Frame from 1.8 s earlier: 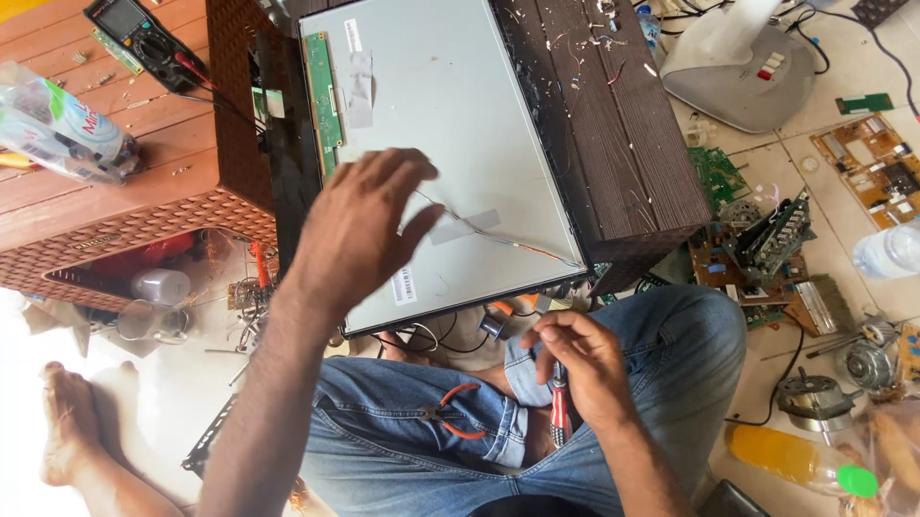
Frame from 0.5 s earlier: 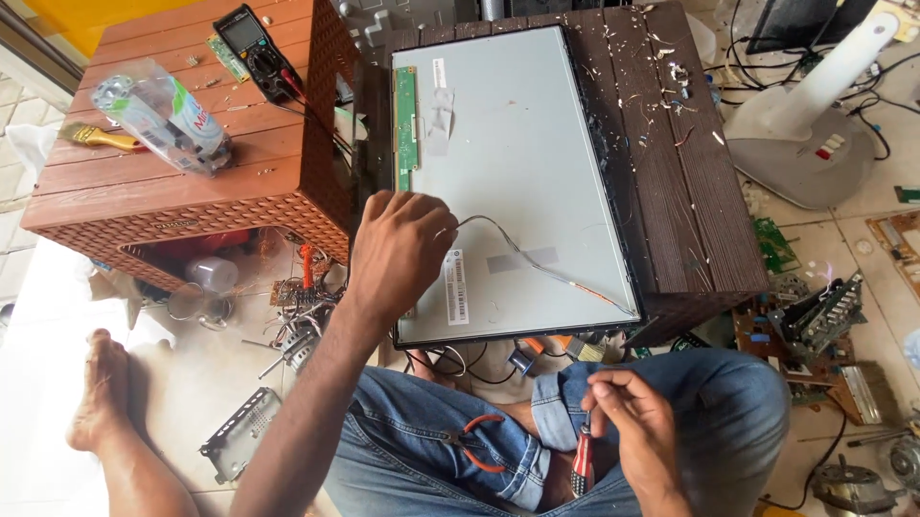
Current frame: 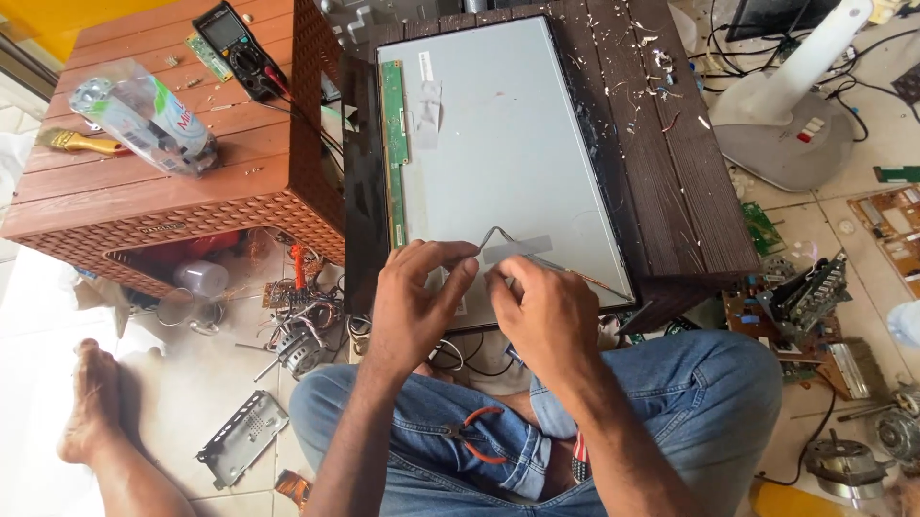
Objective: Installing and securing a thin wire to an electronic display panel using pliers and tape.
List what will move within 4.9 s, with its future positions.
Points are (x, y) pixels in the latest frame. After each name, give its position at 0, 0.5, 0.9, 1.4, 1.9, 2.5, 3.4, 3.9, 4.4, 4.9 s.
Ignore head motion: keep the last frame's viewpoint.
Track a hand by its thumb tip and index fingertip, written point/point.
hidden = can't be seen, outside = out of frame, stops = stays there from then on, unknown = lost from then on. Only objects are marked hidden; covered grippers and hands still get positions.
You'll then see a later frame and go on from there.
thin gray display panel wire: (520, 248) (495, 232) (493, 233) (491, 243) (498, 245) (496, 243) (483, 253) (479, 263) (470, 272) (471, 265)
left hand: (476, 263)/(475, 255) (470, 266)/(473, 280) (475, 275)/(467, 257) (466, 281)/(461, 272) (458, 275)/(458, 273) (458, 280)/(458, 278) (462, 281)/(460, 276) (468, 282)/(461, 276) (463, 282)/(460, 279) (460, 264)/(466, 276)
right hand: (499, 272)/(497, 278) (482, 258)/(474, 265) (483, 251)/(478, 262) (473, 269)/(467, 282) (470, 283)/(462, 282) (472, 275)/(461, 280) (461, 255)/(458, 258) (462, 270)/(462, 261) (478, 262)/(475, 269) (476, 261)/(473, 268)

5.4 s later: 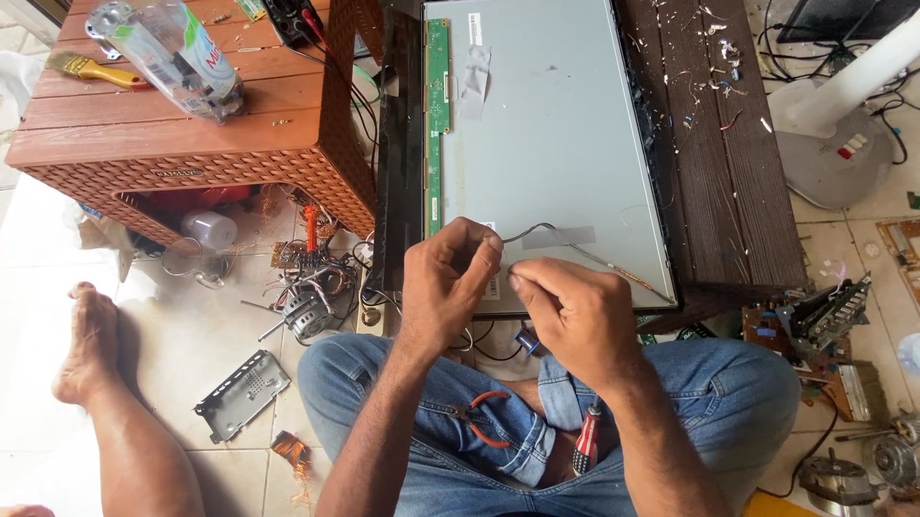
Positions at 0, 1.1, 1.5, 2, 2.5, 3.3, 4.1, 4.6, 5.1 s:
thin gray display panel wire: (561, 236) (514, 254) (517, 259) (557, 230) (511, 256) (575, 234) (576, 237) stops
left hand: (492, 242)/(497, 256) (505, 263)/(508, 263) (516, 265)/(511, 265) (509, 260)/(512, 264) (510, 260)/(509, 263) (506, 248)/(510, 245) (504, 246)/(504, 256) (511, 255)/(506, 255) (508, 273)/(507, 264)
right hand: (522, 275)/(507, 284) (513, 231)/(496, 237) (508, 238)/(503, 249) (524, 226)/(532, 187) (523, 254)/(515, 256) (535, 270)/(534, 264) (516, 310)/(496, 310) (524, 312)/(516, 307) (529, 327)/(524, 320)

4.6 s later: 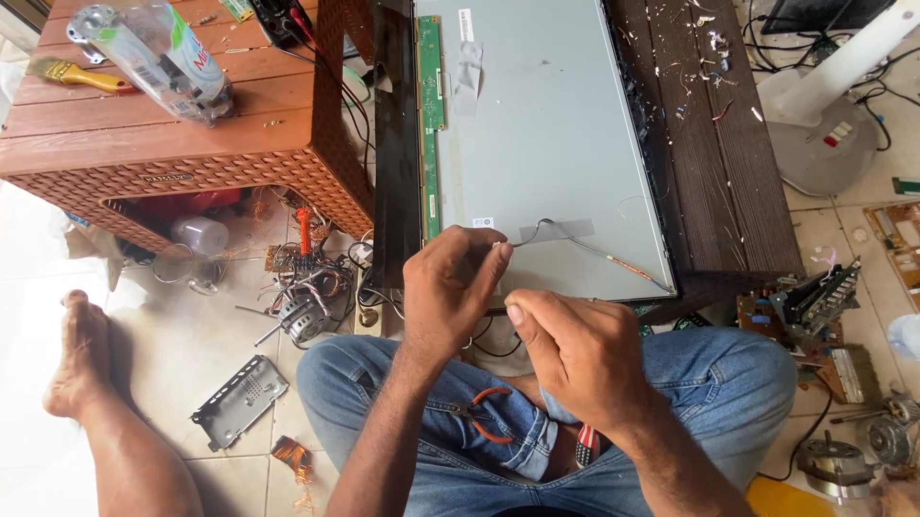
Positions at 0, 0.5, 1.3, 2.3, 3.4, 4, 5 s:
thin gray display panel wire: (565, 233) (566, 235) (523, 256) (520, 251) (574, 234) (522, 252) (518, 240)
left hand: (504, 252)/(499, 252) (501, 270)/(500, 261) (505, 265)/(511, 263) (502, 258)/(512, 257) (513, 249)/(509, 254) (517, 259)/(513, 266) (505, 246)/(516, 245)
right hand: (519, 308)/(511, 303) (524, 323)/(519, 317) (518, 199)/(516, 220) (494, 216)/(512, 237) (509, 276)/(509, 277) (536, 237)/(531, 258) (486, 204)/(497, 222)

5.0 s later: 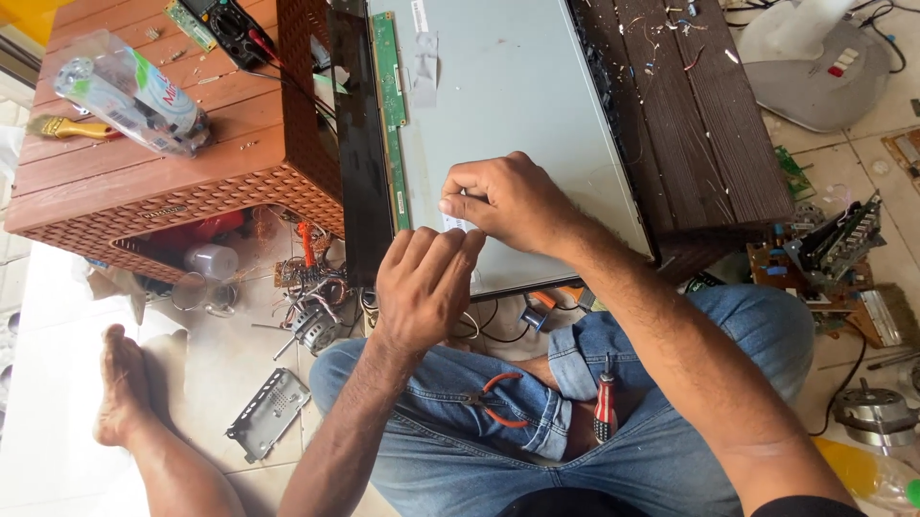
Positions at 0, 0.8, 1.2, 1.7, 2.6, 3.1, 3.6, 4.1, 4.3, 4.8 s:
thin gray display panel wire: (480, 233) (546, 211) (546, 215) (532, 209) (480, 230) (488, 222) (546, 203) (540, 205) stops
left hand: (467, 241)/(481, 238) (484, 234)/(485, 240) (485, 241)/(482, 245) (479, 241)/(479, 246) (472, 231)/(480, 233) (473, 225)/(479, 231) (472, 229)/(472, 228) (477, 225)/(478, 227) (476, 227)/(477, 232) (483, 244)/(488, 234)
right hand: (450, 201)/(464, 217) (485, 255)/(493, 243) (485, 262)/(480, 268) (522, 256)/(515, 264) (442, 178)/(450, 190) (449, 172)/(458, 183) (474, 248)/(487, 238) (478, 255)/(491, 262) (483, 265)/(485, 290) (494, 269)/(496, 296)

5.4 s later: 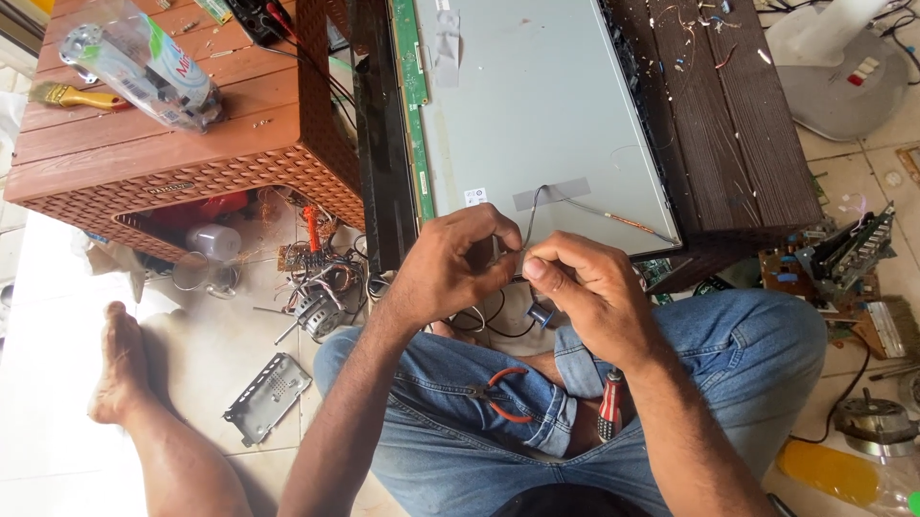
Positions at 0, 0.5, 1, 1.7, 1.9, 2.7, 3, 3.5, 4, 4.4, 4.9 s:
thin gray display panel wire: (563, 200) (550, 198) (546, 196) (546, 193) (543, 192) (512, 234) (515, 225) (513, 219) (502, 216) (499, 221) (557, 196)
left hand: (518, 261)/(517, 244) (516, 262)/(512, 245) (514, 251)/(513, 237) (512, 248)/(510, 238) (510, 248)/(509, 239) (501, 239)/(512, 238) (506, 239)/(514, 236) (499, 234)/(498, 224) (490, 226)/(470, 211) (492, 232)/(478, 224) (496, 215)/(472, 210)
right hand: (530, 266)/(528, 292) (530, 265)/(533, 291) (528, 273)/(535, 303) (533, 267)/(520, 277) (532, 225)/(514, 233) (479, 199)/(492, 211) (474, 197)/(486, 206) (475, 190)/(491, 189) (506, 219)/(497, 207) (510, 214)/(504, 221) (489, 237)/(501, 234)

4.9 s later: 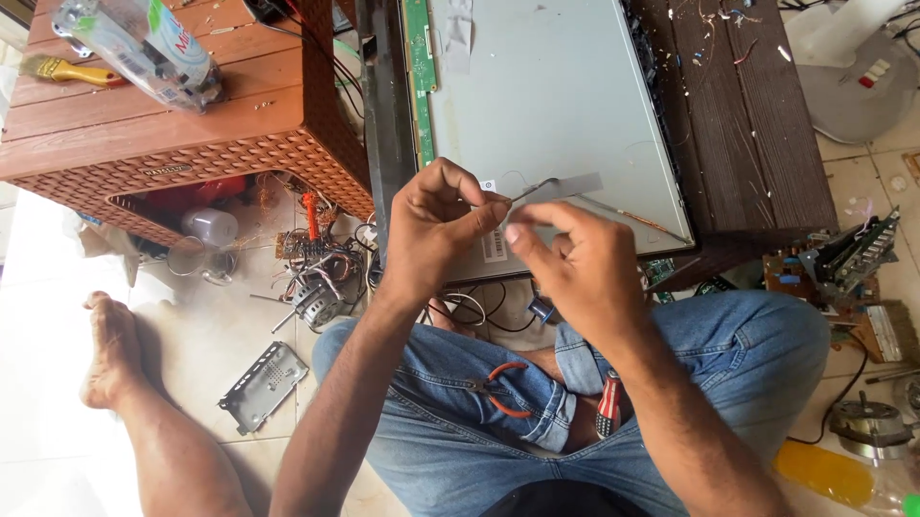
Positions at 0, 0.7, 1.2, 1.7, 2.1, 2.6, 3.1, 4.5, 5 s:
thin gray display panel wire: (571, 192) (574, 191) (569, 195) (566, 193) (520, 216) (522, 211) (518, 208) (573, 197) (568, 193)
left hand: (507, 211)/(481, 204) (514, 209)/(486, 200) (523, 221)/(514, 211) (516, 226)/(511, 223) (512, 229)/(512, 226) (505, 222)/(509, 222) (500, 214)/(510, 216) (516, 217)/(509, 215) (513, 213)/(509, 208)
right hand: (501, 233)/(511, 230) (534, 229)/(518, 223) (545, 244)/(529, 243) (564, 237)/(558, 248) (506, 177)/(499, 183) (493, 165)/(499, 179) (494, 167)/(499, 176) (513, 214)/(518, 224) (543, 254)/(534, 261)

